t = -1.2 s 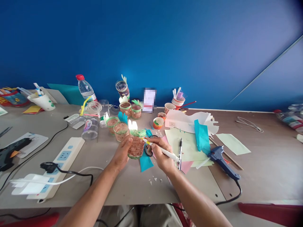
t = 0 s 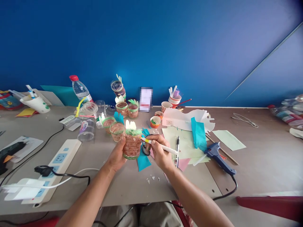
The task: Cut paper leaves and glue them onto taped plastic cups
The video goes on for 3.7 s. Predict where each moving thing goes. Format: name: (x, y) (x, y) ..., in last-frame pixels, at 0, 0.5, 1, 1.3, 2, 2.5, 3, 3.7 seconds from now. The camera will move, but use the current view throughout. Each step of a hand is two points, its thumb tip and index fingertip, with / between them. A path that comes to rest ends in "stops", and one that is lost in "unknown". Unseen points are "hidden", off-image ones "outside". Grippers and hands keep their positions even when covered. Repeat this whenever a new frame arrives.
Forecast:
right hand: (151, 140)/(147, 140) (152, 139)/(148, 139) (153, 138)/(148, 139) (153, 140)/(148, 139) (148, 142)/(144, 141) (145, 144)/(141, 142) (149, 141)/(144, 139) (151, 139)/(147, 139)

